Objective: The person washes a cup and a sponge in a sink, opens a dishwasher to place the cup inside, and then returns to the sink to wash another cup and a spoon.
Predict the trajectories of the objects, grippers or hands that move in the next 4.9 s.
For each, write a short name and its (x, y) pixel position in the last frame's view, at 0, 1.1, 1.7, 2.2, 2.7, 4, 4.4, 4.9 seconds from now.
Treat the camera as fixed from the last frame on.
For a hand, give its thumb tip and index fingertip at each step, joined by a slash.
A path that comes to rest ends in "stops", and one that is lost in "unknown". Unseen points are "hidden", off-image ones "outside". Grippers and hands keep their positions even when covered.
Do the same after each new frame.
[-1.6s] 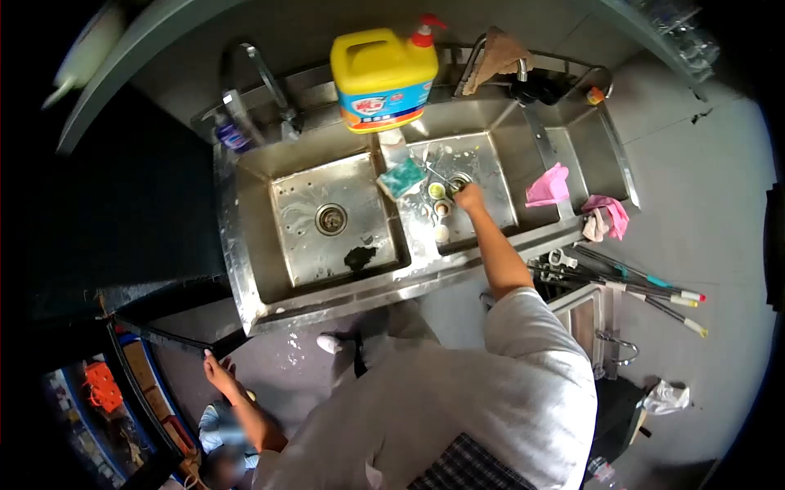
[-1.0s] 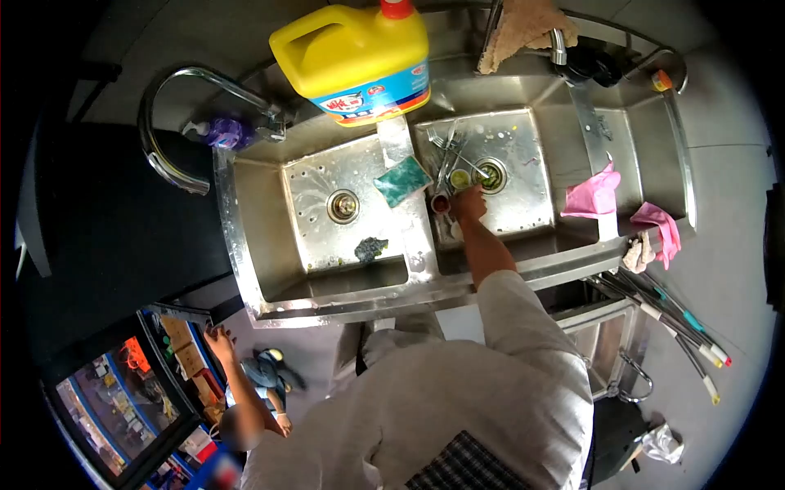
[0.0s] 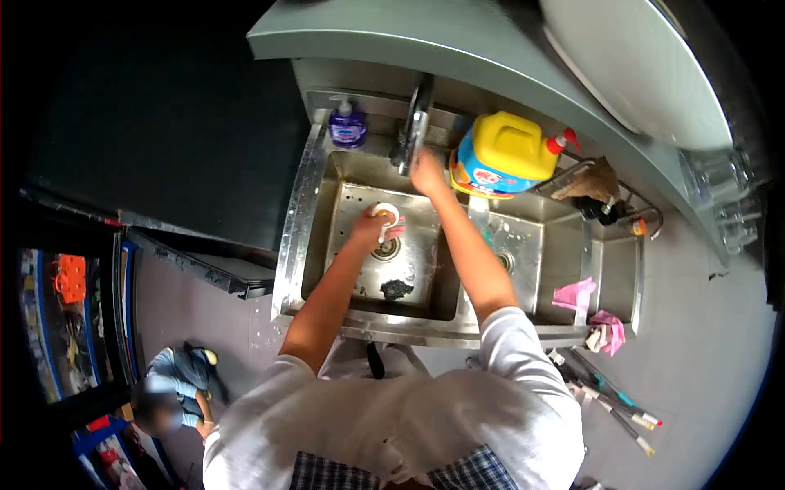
small white cup with handle: (385, 216) (387, 224) (396, 220) (399, 218) (390, 232) stops
green and yellow sponge: (488, 239) (488, 239) (488, 239) (488, 239) (488, 239) (488, 239) (468, 241) (477, 246)
left hand: (393, 218)/(391, 209) (394, 225)/(394, 217) (384, 213)/(390, 215) (396, 219)/(399, 215) (386, 225)/(386, 223) (386, 212)/(400, 215) (382, 215)/(392, 216) (378, 222)/(391, 223)
right hand: (410, 161)/(415, 150) (409, 235)/(405, 234) (398, 221)/(396, 224) (400, 223)/(406, 218) (395, 228)/(398, 224) (411, 225)/(410, 219) (468, 242)/(485, 227) (392, 247)/(390, 225)

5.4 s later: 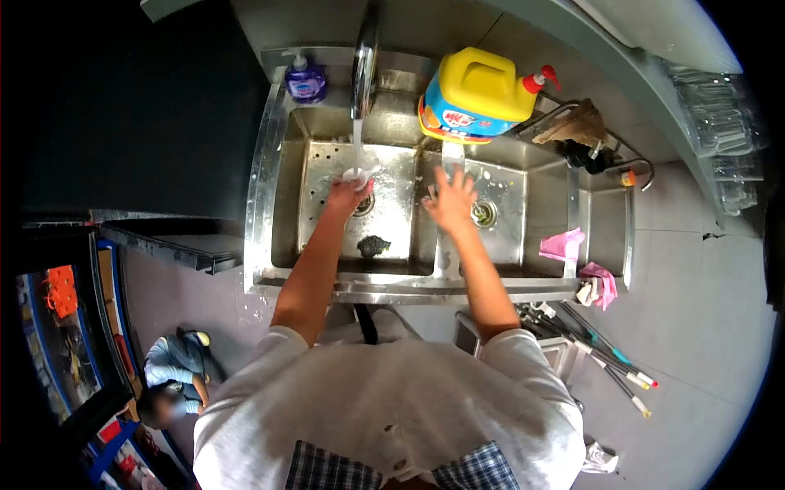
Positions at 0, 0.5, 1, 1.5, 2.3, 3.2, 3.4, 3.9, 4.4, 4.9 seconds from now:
small white cup with handle: (356, 179) (361, 175) (360, 176) (369, 180) (387, 186) (394, 189) (399, 190) (399, 182) (379, 181) (380, 169)
green and yellow sponge: (437, 196) (403, 182) (370, 168) (378, 197) (410, 176) (407, 186) (408, 183) (413, 175) (411, 172) (393, 177)
left hand: (358, 176)/(358, 170) (351, 167)/(359, 162) (353, 168)/(360, 160) (374, 185)/(381, 183) (392, 182)/(392, 172) (391, 176)/(398, 179) (394, 177)/(398, 176) (404, 183)/(405, 173) (382, 177)/(385, 177) (382, 173)/(380, 166)
right hand: (431, 201)/(436, 171) (409, 186)/(406, 167) (365, 172)/(362, 172) (386, 201)/(384, 187) (404, 181)/(406, 171) (406, 195)/(409, 174) (407, 189)/(414, 171) (403, 182)/(406, 182) (411, 176)/(405, 175) (394, 179)/(387, 182)

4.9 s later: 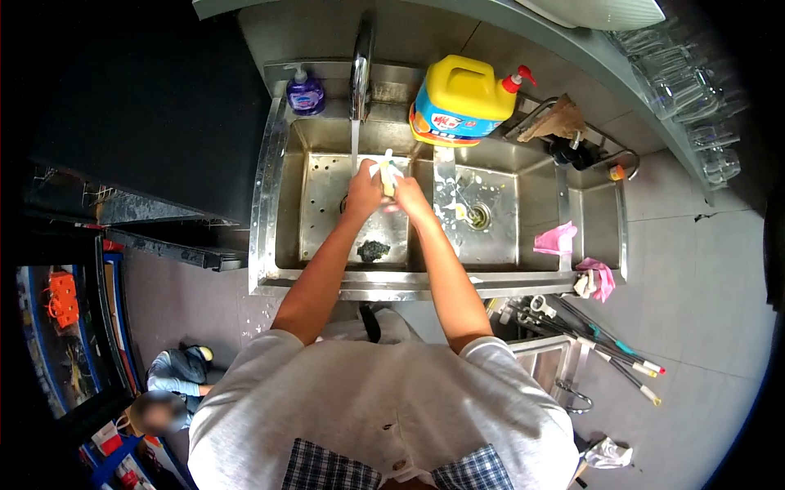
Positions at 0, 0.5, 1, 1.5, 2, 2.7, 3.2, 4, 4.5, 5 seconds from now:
small white cup with handle: (377, 169) (385, 181) (374, 177) (394, 183) (391, 195) (382, 192) (382, 191) (360, 169) (351, 169) (339, 173)
green and yellow sponge: (389, 178) (398, 174) (395, 174) (405, 170) (397, 172) (395, 172) (395, 179) (451, 189) stops
left hand: (378, 173)/(377, 167) (386, 184)/(384, 178) (386, 185)/(380, 184) (389, 192)/(385, 182) (388, 189)/(391, 184) (370, 171)/(380, 172) (371, 174)/(384, 168) (348, 157)/(361, 159) (343, 159)/(350, 160) (347, 171)/(345, 163)
right hand: (390, 178)/(384, 182) (394, 183)/(397, 178) (396, 183)/(401, 179) (402, 184)/(402, 178) (397, 182)/(401, 180) (393, 184)/(389, 168) (392, 202)/(385, 180) (453, 197)/(455, 184) (366, 156)/(367, 155) (343, 140)/(347, 157)

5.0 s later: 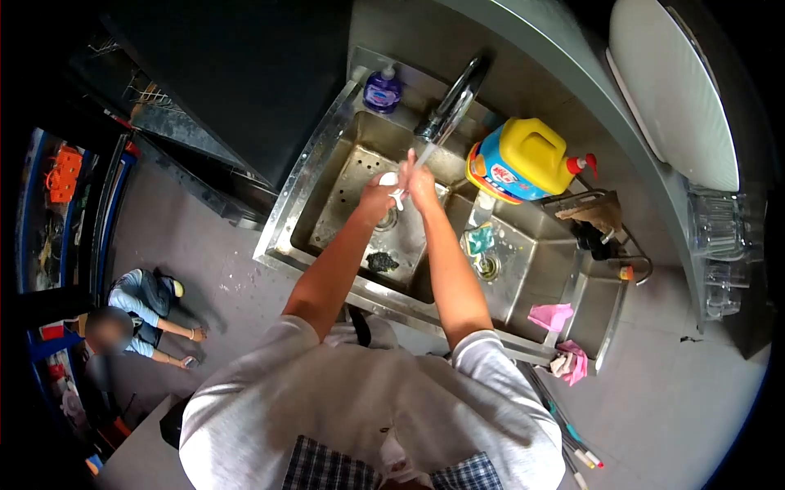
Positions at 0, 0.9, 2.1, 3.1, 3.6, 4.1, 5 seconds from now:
small white cup with handle: (389, 181) (428, 179) (401, 184) (396, 178) (405, 174) (392, 202) (361, 220)
left hand: (397, 183)/(398, 174) (408, 147)/(415, 150) (395, 186)/(393, 183) (394, 160)/(405, 166) (402, 158)/(407, 165) (403, 208)/(389, 192) (375, 221)/(371, 213)
right hand: (408, 154)/(404, 171) (433, 191)/(432, 201) (406, 187)/(407, 185) (415, 167)/(415, 174) (421, 186)/(418, 189) (427, 135)/(434, 132) (371, 244)/(372, 261)

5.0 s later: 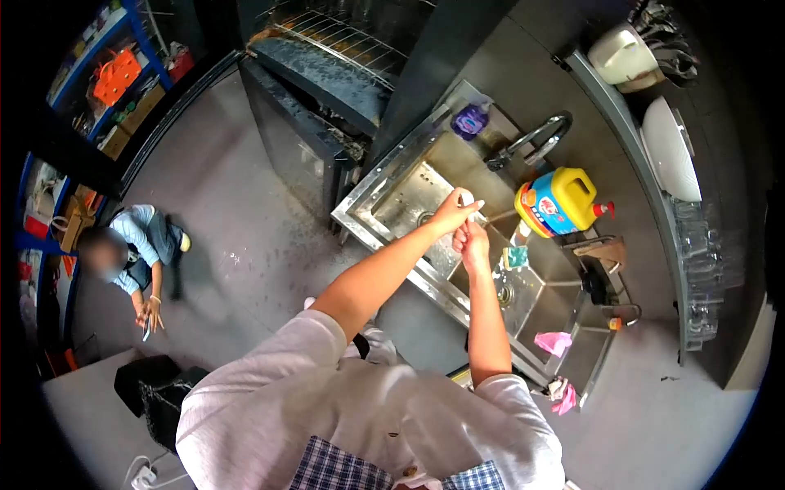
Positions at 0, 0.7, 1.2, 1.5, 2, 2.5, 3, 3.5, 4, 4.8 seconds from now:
small white cup with handle: (466, 198) (481, 201) (468, 211) (481, 193) (392, 181) (295, 108) (306, 94) hidden hidden hidden
black-framed dishwasher door: (294, 137) (305, 136) (293, 149) (270, 176) (246, 160) (213, 140) (208, 131) (213, 134) (210, 130) (282, 167)
left hand: (477, 203)/(469, 198) (386, 183)/(381, 163) (337, 217)/(336, 192) (293, 243)/(290, 215) (218, 217)/(206, 199) (196, 207)/(181, 176) (184, 210)/(176, 183) (184, 214)/(176, 189) (176, 219)/(166, 196) (277, 203)/(253, 177)
right hand: (472, 217)/(468, 231) (483, 217)/(485, 229) (481, 214)/(484, 226) (478, 210)/(482, 221) (405, 189)/(400, 203) (297, 117)/(291, 123) (302, 99)/(298, 100) (298, 101)/(300, 105) (292, 87)/(299, 87) (429, 238)/(432, 237)

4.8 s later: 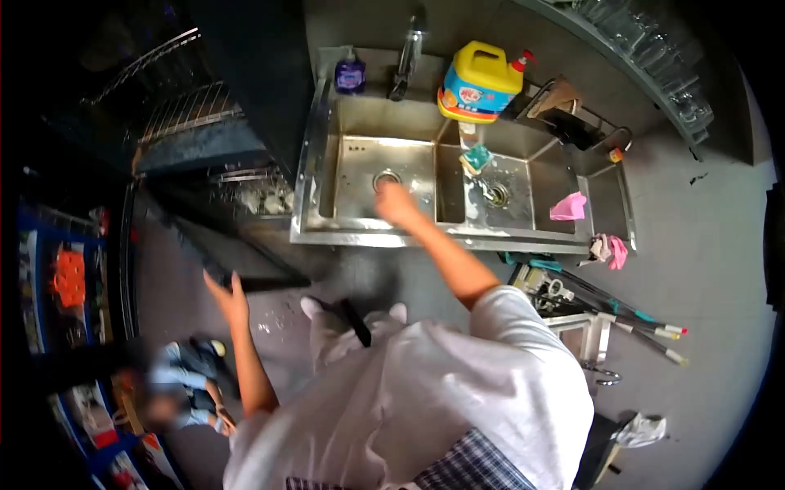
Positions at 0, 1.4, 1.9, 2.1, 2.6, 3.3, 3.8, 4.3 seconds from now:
small white handled cup with yellow-green residue: hidden (480, 188) (495, 178) (512, 151) (410, 121) (392, 108) (397, 112) (398, 113)
chrome faucet handle: (397, 92) (397, 92) (397, 92) (397, 92) (397, 92) (399, 81) (409, 68) (409, 53)
left hand: (235, 274)/(204, 270) (269, 251)/(268, 254) (365, 239)/(351, 235) (416, 205)/(411, 200) (396, 105)/(417, 112) (384, 100)/(393, 100) (388, 104)/(397, 101) (365, 90)/(402, 96)
right hand: (377, 202)/(380, 198) (487, 198)/(491, 193) (501, 186)/(502, 190) (517, 163)/(522, 171) (430, 130)/(432, 130) (402, 84)/(398, 88) (403, 84)/(400, 86) (434, 116)/(431, 110)

